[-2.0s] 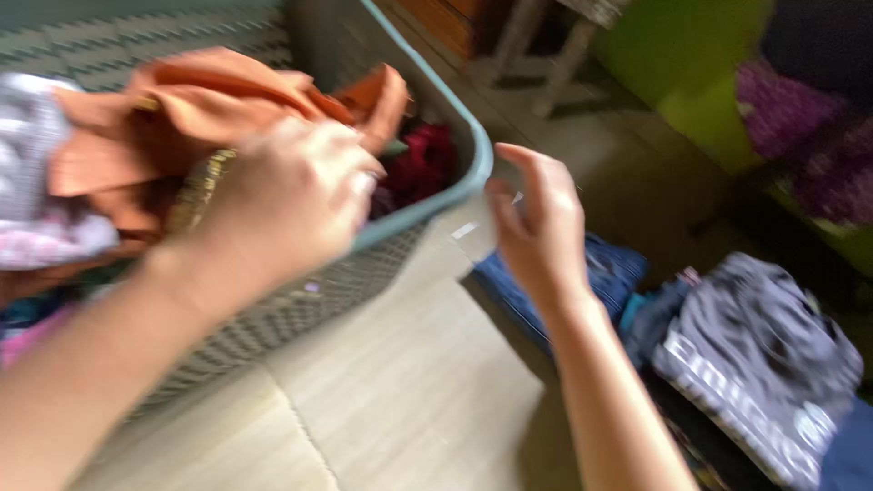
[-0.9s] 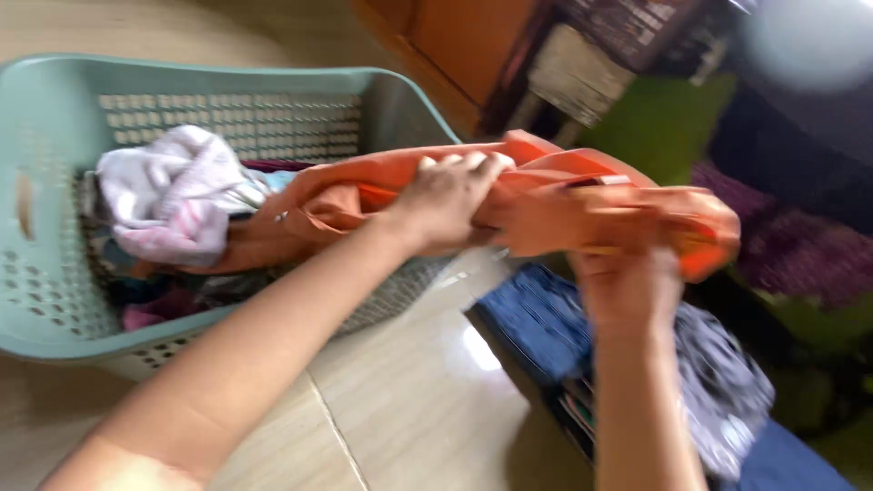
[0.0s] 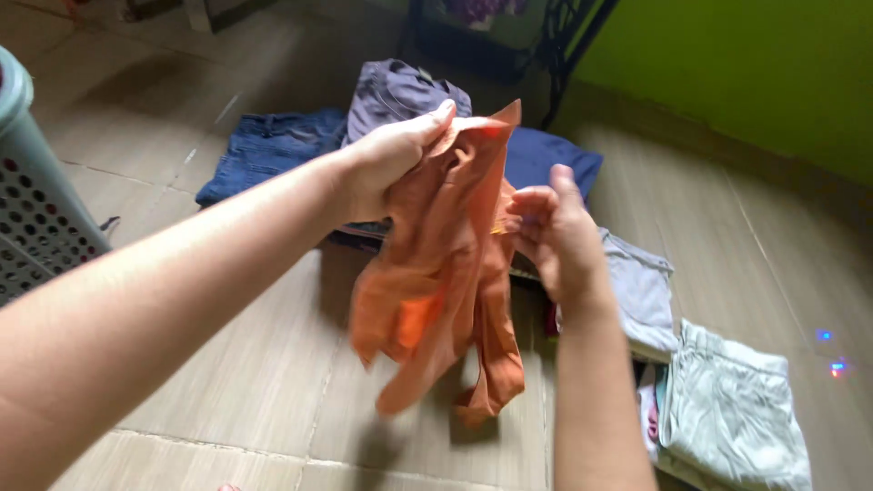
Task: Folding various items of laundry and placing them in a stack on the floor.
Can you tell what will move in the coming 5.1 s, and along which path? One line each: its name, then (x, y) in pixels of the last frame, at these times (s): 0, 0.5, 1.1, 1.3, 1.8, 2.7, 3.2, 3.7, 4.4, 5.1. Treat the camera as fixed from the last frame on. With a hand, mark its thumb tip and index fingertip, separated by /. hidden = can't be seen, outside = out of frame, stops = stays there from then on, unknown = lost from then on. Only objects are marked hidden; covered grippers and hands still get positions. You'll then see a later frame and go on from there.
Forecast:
orange button-up shirt: (443, 259) (477, 270) (465, 278) (448, 280) (431, 278) (404, 304) (406, 309) (403, 305) stops
left hand: (448, 104)/(486, 140) (435, 175)/(425, 178) (415, 259)/(423, 233) (354, 282)/(355, 267) (342, 181)/(325, 176) (353, 221)/(344, 233) (445, 243)/(443, 243) (436, 244)/(432, 239) (436, 246)/(434, 242) (434, 239)/(423, 241)
right hand: (563, 172)/(522, 199) (539, 207)/(528, 193) (611, 169)/(598, 169) (674, 165)/(662, 159) (634, 165)/(620, 159) (522, 223)/(521, 228) (447, 250)/(448, 245) (447, 249)/(448, 245) (448, 253)/(442, 250) (433, 251)/(443, 246)

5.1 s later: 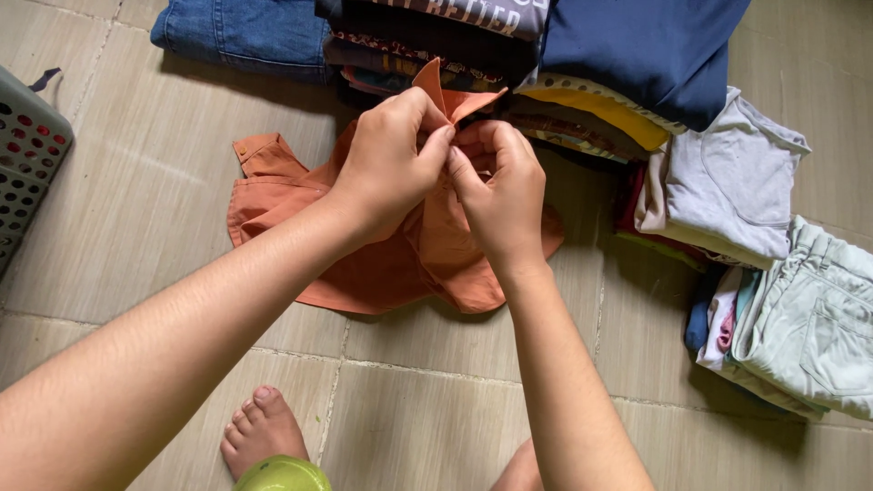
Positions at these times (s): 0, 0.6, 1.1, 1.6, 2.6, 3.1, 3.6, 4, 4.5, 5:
left hand: (451, 127)/(434, 129) (447, 129)/(438, 134) (440, 142)/(424, 138) (441, 125)/(429, 107) (315, 216)/(308, 214) (433, 224)/(432, 210) (450, 225)/(456, 233) (447, 228)/(441, 229) (443, 209)/(442, 212) (450, 220)/(442, 215)
right hand: (448, 146)/(463, 137) (450, 145)/(462, 137) (441, 156)/(454, 148) (448, 168)/(450, 160) (482, 224)/(475, 226) (468, 236)/(472, 235) (459, 236)/(461, 239) (455, 232)/(458, 230) (453, 221)/(452, 217) (447, 227)/(452, 225)

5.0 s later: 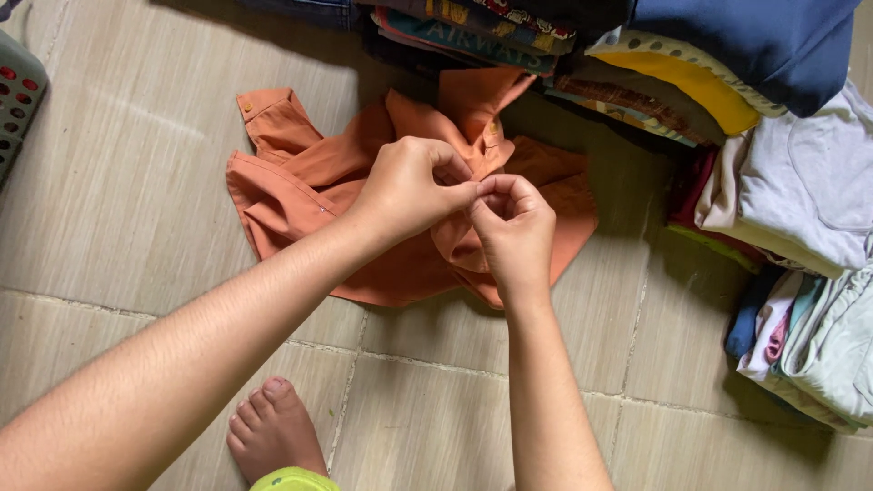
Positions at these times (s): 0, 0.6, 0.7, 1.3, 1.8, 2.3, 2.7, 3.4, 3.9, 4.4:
orange button-up shirt: (423, 218) (419, 206) (420, 199) (414, 203) (419, 197) (435, 201) (437, 201) (441, 203) (438, 202) (446, 205)
left hand: (474, 186)/(464, 178) (463, 121)/(447, 124) (437, 77)/(426, 84) (313, 196)/(310, 175) (348, 321)/(344, 282) (454, 212)/(454, 206) (469, 210)/(465, 202) (467, 207)/(467, 201) (474, 209)/(453, 199) (479, 212)/(476, 206)
right hand: (469, 194)/(475, 190) (478, 215)/(484, 204) (523, 231)/(532, 218) (447, 213)/(462, 210) (461, 197)/(482, 182) (485, 214)/(490, 213) (483, 213)/(490, 219) (478, 215)/(481, 213) (476, 215)/(479, 207) (481, 220)/(489, 212)

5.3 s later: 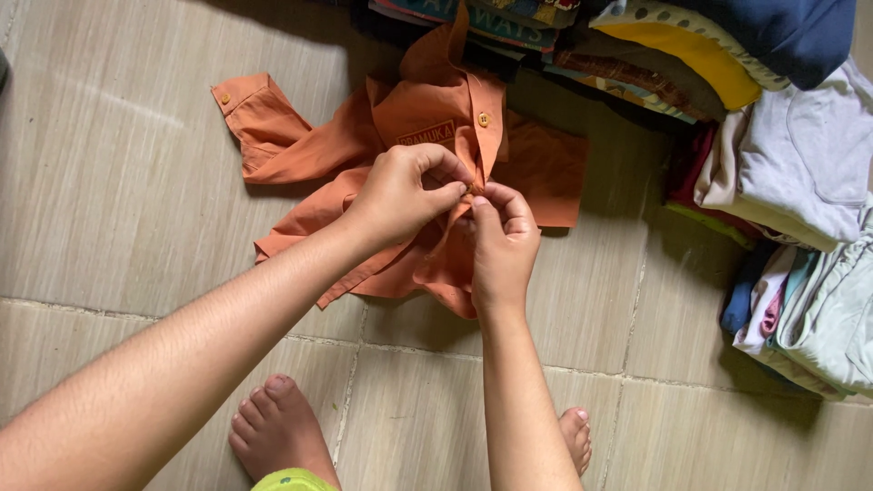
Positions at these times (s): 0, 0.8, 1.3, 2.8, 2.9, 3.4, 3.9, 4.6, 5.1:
orange button-up shirt: (430, 177) (428, 178) (425, 183) (426, 187) (426, 187) (429, 190) (421, 195) stops
left hand: (463, 185)/(463, 176) (472, 175)/(464, 169) (414, 236)/(435, 219) (441, 227)/(439, 221) (442, 224)/(440, 219) (449, 227)/(443, 223) (445, 228)/(431, 222) (402, 260)/(407, 253) (419, 254)/(410, 248)
right hand: (483, 198)/(478, 191) (446, 209)/(466, 206) (444, 202)/(468, 224) (450, 230)/(464, 212) (448, 231)/(461, 212) (453, 233)/(463, 224) (459, 238)/(477, 242) (435, 282)/(441, 285) (437, 257)/(442, 249)

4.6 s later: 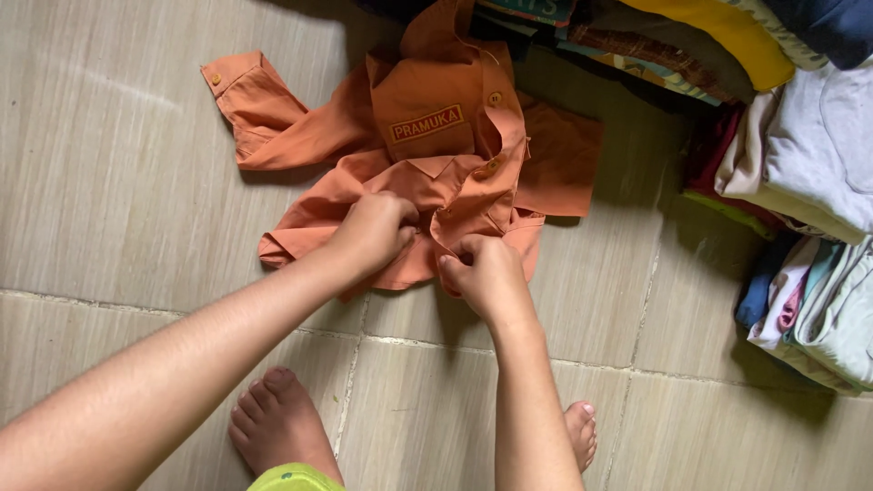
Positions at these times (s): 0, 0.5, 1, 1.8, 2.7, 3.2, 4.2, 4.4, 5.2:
orange button-up shirt: (430, 164) (427, 162) (424, 164) (427, 165) (422, 146) (409, 178) (397, 178) (395, 180) (390, 186)
left hand: (409, 230)/(415, 222) (426, 224)/(417, 217) (436, 225)/(429, 220) (441, 226)/(435, 222) (430, 234)/(419, 219) (384, 192)/(375, 198) (361, 113)/(385, 76) (355, 90)/(348, 57) (291, 87)/(351, 38)
right hand: (442, 253)/(449, 255) (444, 227)/(450, 218) (454, 219)/(458, 210) (446, 232)/(453, 215) (510, 146)/(507, 147) (428, 96)/(441, 39) (434, 89)/(421, 77) (459, 78)/(425, 85) (533, 78)/outside

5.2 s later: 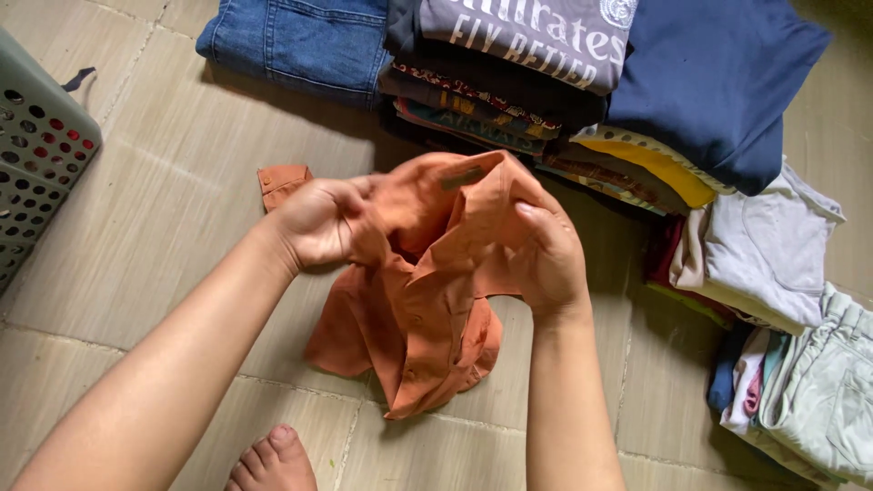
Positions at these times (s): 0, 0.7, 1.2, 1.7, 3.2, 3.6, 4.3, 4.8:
orange button-up shirt: (423, 273) (457, 205) (479, 135) (549, 138) (383, 267) (377, 283) (397, 245) (402, 250)
left hand: (366, 205)/(407, 182) (401, 162)/(424, 159) (437, 293)/(450, 268) (587, 439)/(591, 422) (250, 387)/(268, 369) (221, 389)/(246, 377) (283, 231)/(295, 235) (246, 265)/(251, 258)
right hand: (522, 209)/(495, 162) (535, 194)/(586, 128) (665, 195)/(668, 165) outside (563, 360)/(569, 360) (566, 423)/(554, 404) (570, 296)/(559, 304) (560, 324)/(573, 340)

